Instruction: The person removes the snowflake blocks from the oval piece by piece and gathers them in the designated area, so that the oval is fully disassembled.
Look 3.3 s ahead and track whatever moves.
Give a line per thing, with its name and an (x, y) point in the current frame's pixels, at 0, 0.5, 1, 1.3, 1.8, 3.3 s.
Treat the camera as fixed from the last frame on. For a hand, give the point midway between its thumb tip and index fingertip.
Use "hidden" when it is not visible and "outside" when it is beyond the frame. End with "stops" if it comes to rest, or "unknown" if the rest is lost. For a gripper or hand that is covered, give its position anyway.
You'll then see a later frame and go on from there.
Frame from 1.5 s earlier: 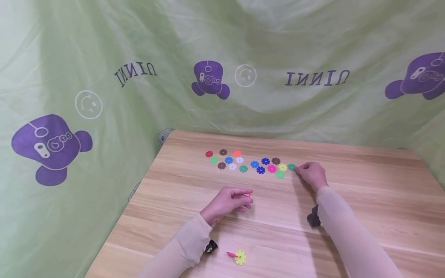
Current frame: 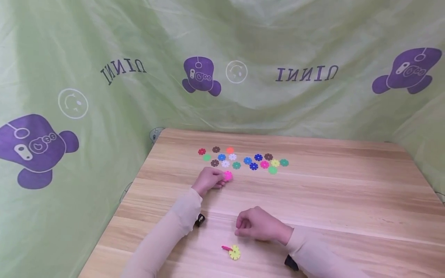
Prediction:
joined pink and yellow snowflake blocks: (232, 251) (232, 251) (230, 252) (233, 251) (239, 232) (253, 191)
left hand: (225, 177) (222, 175) (221, 175) (221, 174) (221, 174) (255, 197)
right hand: (237, 234) (227, 248) (228, 252) (228, 251) (236, 231) (251, 190)

